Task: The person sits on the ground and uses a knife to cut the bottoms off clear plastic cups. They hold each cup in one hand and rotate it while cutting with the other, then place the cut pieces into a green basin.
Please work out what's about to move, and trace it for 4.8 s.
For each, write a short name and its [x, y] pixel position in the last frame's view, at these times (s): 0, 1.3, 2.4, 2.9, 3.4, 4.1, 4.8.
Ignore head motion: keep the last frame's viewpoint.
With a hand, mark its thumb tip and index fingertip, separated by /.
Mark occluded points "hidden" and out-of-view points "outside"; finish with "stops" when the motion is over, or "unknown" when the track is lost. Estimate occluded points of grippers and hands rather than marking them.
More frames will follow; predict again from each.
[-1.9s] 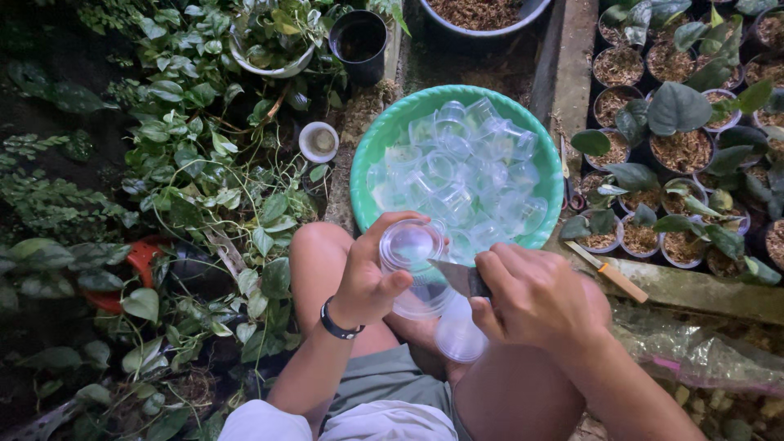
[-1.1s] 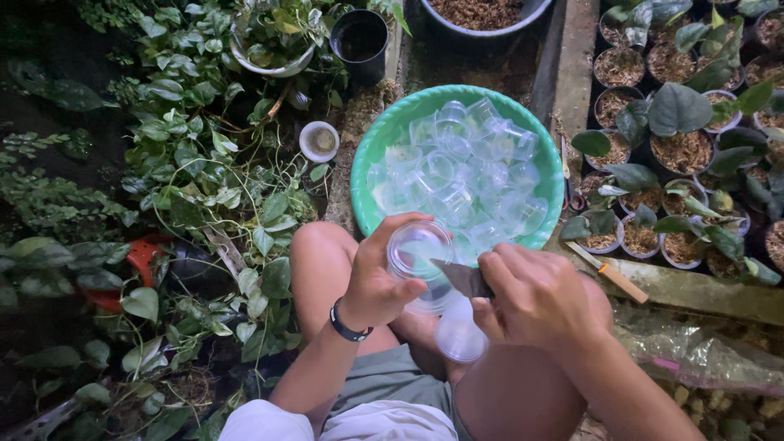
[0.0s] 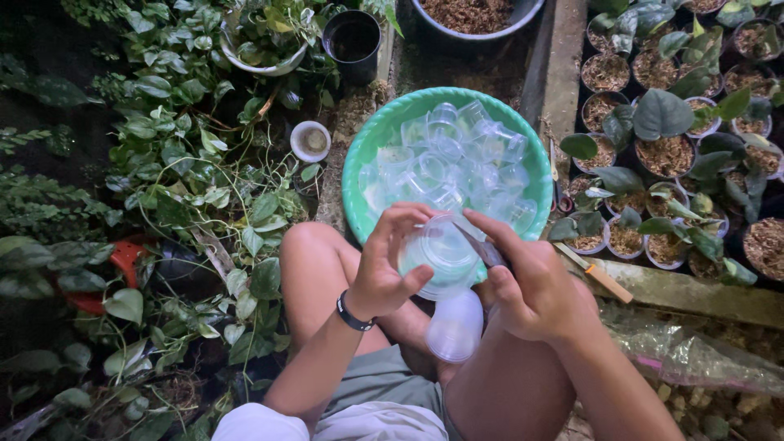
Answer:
knife with dark handle: [485, 250] [478, 251] [464, 260] [464, 263] [462, 264] [469, 270] [457, 275]
clear plastic cup: [439, 255] [428, 241] [428, 240] [425, 239] [420, 242] [403, 249] [414, 251]
left hand: [433, 268]/[425, 217] [441, 267]/[420, 192] [444, 262]/[421, 192] [438, 257]/[421, 201] [436, 261]/[413, 197] [406, 270]/[394, 201] [428, 276]/[410, 208]
right hand: [491, 270]/[474, 212] [488, 271]/[480, 249] [470, 283]/[481, 262] [471, 282]/[487, 262] [467, 283]/[482, 267] [469, 286]/[486, 264] [460, 293]/[481, 271]

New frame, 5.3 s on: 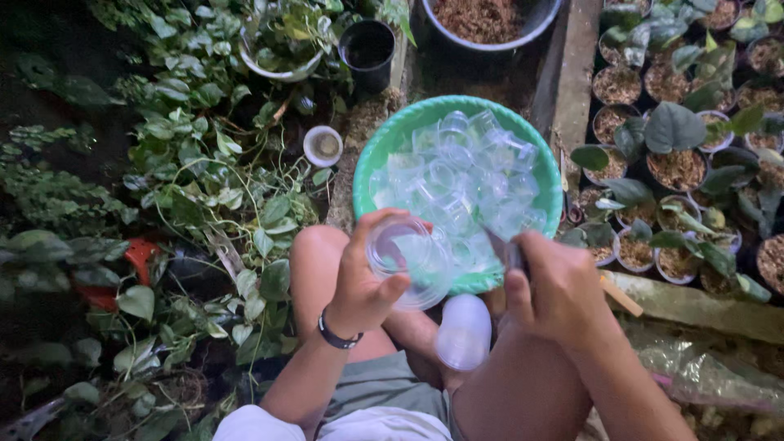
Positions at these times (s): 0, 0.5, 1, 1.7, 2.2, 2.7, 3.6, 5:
knife with dark handle: [506, 252] [467, 283] [472, 277] [471, 282] [470, 277] [477, 278] [520, 231] [482, 219]
clear plastic cup: [408, 258] [424, 260] [429, 255] [422, 262] [424, 254] [427, 260] [461, 226] [420, 219]
left hand: [409, 281]/[402, 211] [440, 291]/[425, 215] [449, 284]/[427, 210] [434, 289]/[422, 218] [440, 284]/[419, 209] [427, 286]/[426, 218] [444, 244]/[450, 188] [412, 222]/[416, 180]
right hand: [507, 267]/[518, 253] [471, 302]/[483, 280] [476, 298]/[491, 278] [473, 303]/[491, 276] [472, 297]/[489, 277] [483, 293]/[507, 273] [477, 251]/[499, 205] [459, 243]/[475, 214]

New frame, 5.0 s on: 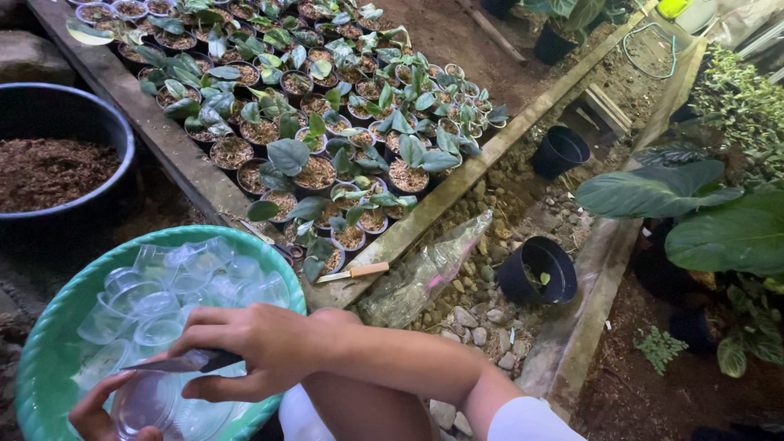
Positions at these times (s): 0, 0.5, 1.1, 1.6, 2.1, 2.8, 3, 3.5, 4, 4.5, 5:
clear plastic cup: [165, 404] [168, 399] [175, 398] [173, 403] [169, 406] [171, 389] stops
left hand: [156, 419]/[120, 379] [172, 416]/[130, 380] [177, 406]/[135, 367] [161, 412]/[133, 375] [164, 408]/[131, 374] [153, 393]/[122, 367] [154, 392]/[125, 364] [159, 387]/[130, 357] [163, 386]/[136, 352] [172, 386]/[147, 349] [172, 388]/[147, 348]
right hand: [195, 402]/[186, 364] [198, 410]/[184, 366] [205, 404]/[191, 360] [207, 406]/[193, 362] [205, 408]/[190, 363] [204, 398]/[192, 359] [203, 398]/[192, 359] [205, 406]/[193, 364] [207, 398]/[191, 357] [208, 397]/[190, 359] [213, 400]/[190, 360]

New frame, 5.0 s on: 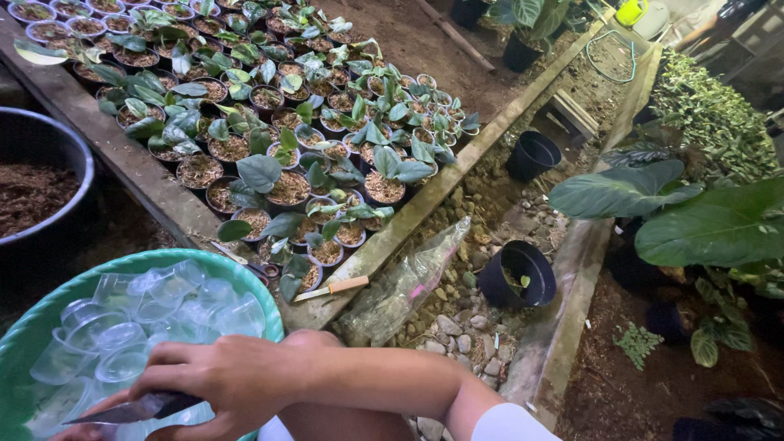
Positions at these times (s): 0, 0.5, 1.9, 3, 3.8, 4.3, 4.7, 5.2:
knife with dark handle: [143, 408] [160, 378] [182, 346] [186, 392] [185, 395] [184, 395] [200, 367] [179, 416]
clear plastic cup: [125, 430] [153, 422] [92, 432] [102, 438] [109, 435] [109, 436] outside outside
left hand: [130, 432]/[102, 390] outside/[104, 388] [112, 440]/[52, 401] outside/[67, 396] outside/[84, 391] outside/[100, 397] outside/[45, 431] outside/[76, 412]
right hand: outside/[145, 403] [166, 426]/[132, 388] [187, 363]/[170, 359] [203, 407]/[191, 383] [205, 408]/[194, 385] [203, 406]/[204, 380] [207, 382]/[213, 359] [193, 431]/[190, 400]

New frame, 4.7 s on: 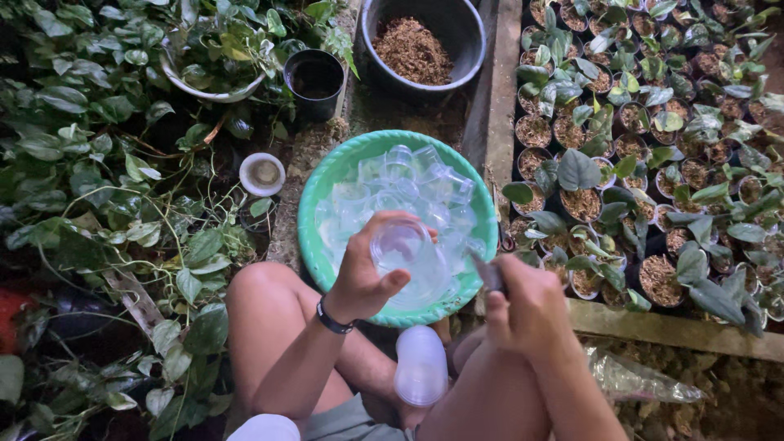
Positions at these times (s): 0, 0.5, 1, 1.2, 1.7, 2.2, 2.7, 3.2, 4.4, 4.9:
knife with dark handle: [489, 274] [458, 288] [481, 269] [509, 273] [486, 271] [490, 269] [498, 273] [504, 278] [513, 292] [467, 293]
clear plastic cup: [407, 258] [420, 263] [411, 274] [404, 260] [420, 262] hidden hidden hidden hidden hidden
clear plastic cup: hidden hidden hidden hidden hidden hidden [423, 365] [424, 365] [459, 290] [439, 279]
left hand: [410, 278]/[415, 220] [432, 293]/[434, 228] [405, 294]/[430, 244] [406, 286]/[419, 229] [444, 296]/[433, 224] [407, 229]/[374, 174] [415, 381]/[421, 366] [412, 369]/[412, 362] [468, 324]/[461, 252] [454, 306]/[432, 230]
right hand: [488, 288]/[496, 278] [461, 307]/[468, 286] [490, 280]/[498, 268] [507, 283]/[512, 263] [482, 289]/[482, 272] [489, 288]/[489, 269] [500, 292]/[496, 271] [504, 297]/[499, 274] [476, 312]/[487, 270] [474, 317]/[481, 298]

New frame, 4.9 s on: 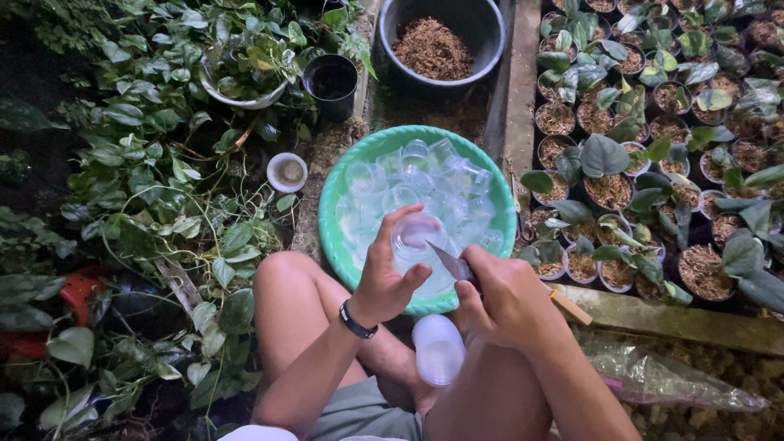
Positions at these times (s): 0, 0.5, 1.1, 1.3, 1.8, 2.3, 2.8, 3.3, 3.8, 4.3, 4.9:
knife with dark handle: [454, 265] [448, 276] [471, 263] [439, 279] [438, 282] [439, 281] [436, 284] [435, 282] [440, 283] [438, 284] [481, 256]
clear plastic cup: [421, 249] [414, 254] [391, 265] [399, 261] [405, 261] [399, 263] [402, 268] [403, 265] [403, 267] [401, 271] [373, 272]
left hand: [430, 271]/[419, 205] [420, 274]/[417, 223] [382, 280]/[394, 226] [398, 282]/[403, 222] [413, 287]/[406, 218] [404, 275]/[401, 224] [411, 282]/[406, 230] [419, 281]/[402, 225] [414, 284]/[404, 229] [409, 286]/[403, 233] [366, 288]/[373, 231]
right hand: [460, 288]/[469, 270] [455, 295]/[469, 276] [475, 278]/[485, 265] [451, 303]/[451, 273] [449, 304]/[450, 276] [452, 304]/[459, 275] [448, 306]/[456, 277] [446, 304]/[452, 279] [449, 307]/[454, 277] [446, 302]/[457, 274] [486, 272]/[490, 254]

